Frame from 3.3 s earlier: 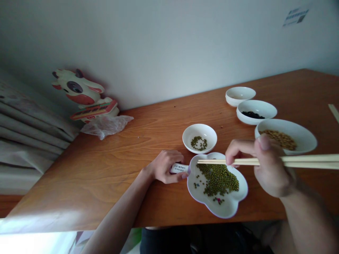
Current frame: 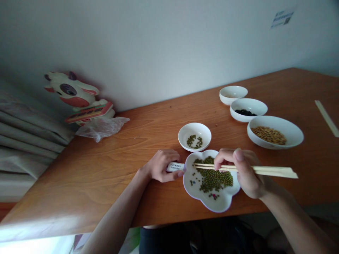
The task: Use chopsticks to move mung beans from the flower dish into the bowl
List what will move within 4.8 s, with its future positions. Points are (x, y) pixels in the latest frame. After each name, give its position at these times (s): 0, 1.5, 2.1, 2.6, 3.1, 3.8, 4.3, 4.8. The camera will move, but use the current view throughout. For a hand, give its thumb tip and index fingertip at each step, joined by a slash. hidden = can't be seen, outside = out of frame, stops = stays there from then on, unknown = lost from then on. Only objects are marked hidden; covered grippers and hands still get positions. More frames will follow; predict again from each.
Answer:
pair of wooden chopsticks: (245, 169) (270, 161) (250, 167) (242, 166) (244, 168) (268, 156) (261, 168) (249, 167)
right hand: (234, 154)/(220, 174) (298, 139)/(242, 163) (243, 150)/(224, 172) (235, 149)/(217, 171) (235, 152)/(218, 172) (296, 132)/(237, 153) (264, 148)/(230, 172) (245, 151)/(223, 174)

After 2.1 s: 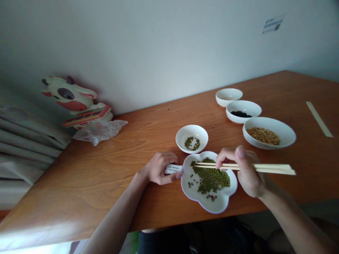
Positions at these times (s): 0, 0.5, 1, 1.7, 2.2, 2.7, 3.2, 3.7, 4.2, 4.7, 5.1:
pair of wooden chopsticks: (245, 167) (237, 166) (239, 168) (261, 156) (255, 168) (244, 167) (246, 169) (262, 150) (261, 167) (247, 169) (245, 168)
right hand: (237, 150)/(221, 173) (230, 150)/(214, 172) (230, 153)/(215, 173) (285, 133)/(232, 154) (257, 149)/(227, 173) (240, 152)/(220, 175) (240, 153)/(220, 175) (282, 126)/(233, 148) (278, 144)/(237, 169) (246, 151)/(223, 175) (243, 150)/(222, 175)

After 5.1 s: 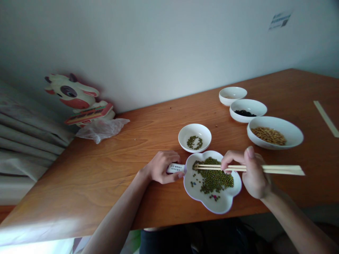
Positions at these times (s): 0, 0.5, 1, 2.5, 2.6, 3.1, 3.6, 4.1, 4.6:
pair of wooden chopsticks: (250, 168) (255, 169) (252, 171) (251, 172) (254, 172) (269, 154) (262, 171) (259, 170) (273, 163)
right hand: (249, 150)/(225, 175) (254, 150)/(228, 175) (250, 154)/(226, 177) (246, 155)/(225, 178) (251, 154)/(227, 178) (282, 127)/(234, 157) (264, 153)/(235, 174) (261, 153)/(232, 174) (289, 139)/(245, 166)

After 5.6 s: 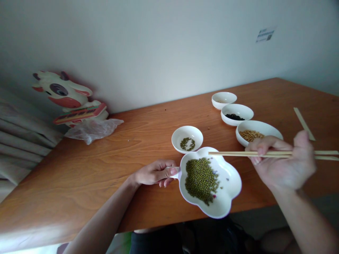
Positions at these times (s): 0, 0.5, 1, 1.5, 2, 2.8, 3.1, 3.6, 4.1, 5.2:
pair of wooden chopsticks: (275, 154) (270, 155) (261, 156) (260, 156) (260, 156) (255, 161) (251, 166) (247, 168) (250, 171) (257, 154)
flower-shaped dish of mung beans: (210, 182) (204, 186) (203, 184) (203, 189) (202, 191) (200, 185) stops
left hand: (177, 171)/(172, 179) (174, 169)/(165, 181) (175, 169)/(167, 181) (172, 167)/(165, 181) (176, 174)/(166, 182) (176, 173)/(170, 178) (174, 165)/(168, 170) (173, 170)/(166, 175) (173, 173)/(166, 175) (173, 173)/(166, 175)
right hand: (306, 130)/(264, 155) (301, 129)/(261, 156) (286, 129)/(252, 158) (282, 131)/(251, 158) (281, 130)/(251, 158) (266, 136)/(235, 165) (260, 144)/(230, 173) (246, 147)/(226, 175) (244, 153)/(227, 180) (274, 132)/(233, 154)

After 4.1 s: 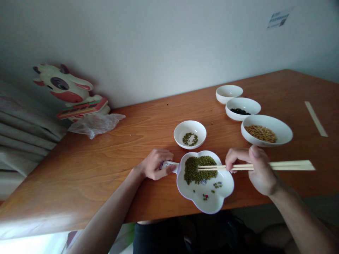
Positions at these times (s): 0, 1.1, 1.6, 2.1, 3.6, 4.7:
pair of wooden chopsticks: (256, 167) (265, 150) (259, 167) (251, 169) (254, 166) (253, 165)
right hand: (251, 148)/(230, 175) (286, 125)/(239, 149) (265, 145)/(233, 173) (250, 151)/(227, 176) (261, 144)/(230, 169) (256, 144)/(228, 171)

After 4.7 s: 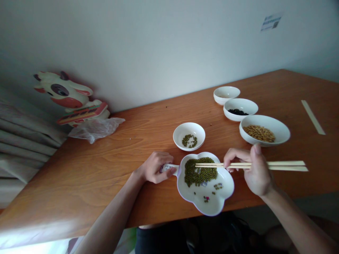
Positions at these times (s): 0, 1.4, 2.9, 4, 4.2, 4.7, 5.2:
pair of wooden chopsticks: (252, 165) (252, 167) (254, 150) (247, 166) (247, 166) (247, 166) (251, 165)
right hand: (254, 145)/(228, 172) (253, 147)/(228, 173) (268, 125)/(228, 154) (247, 148)/(225, 174) stops

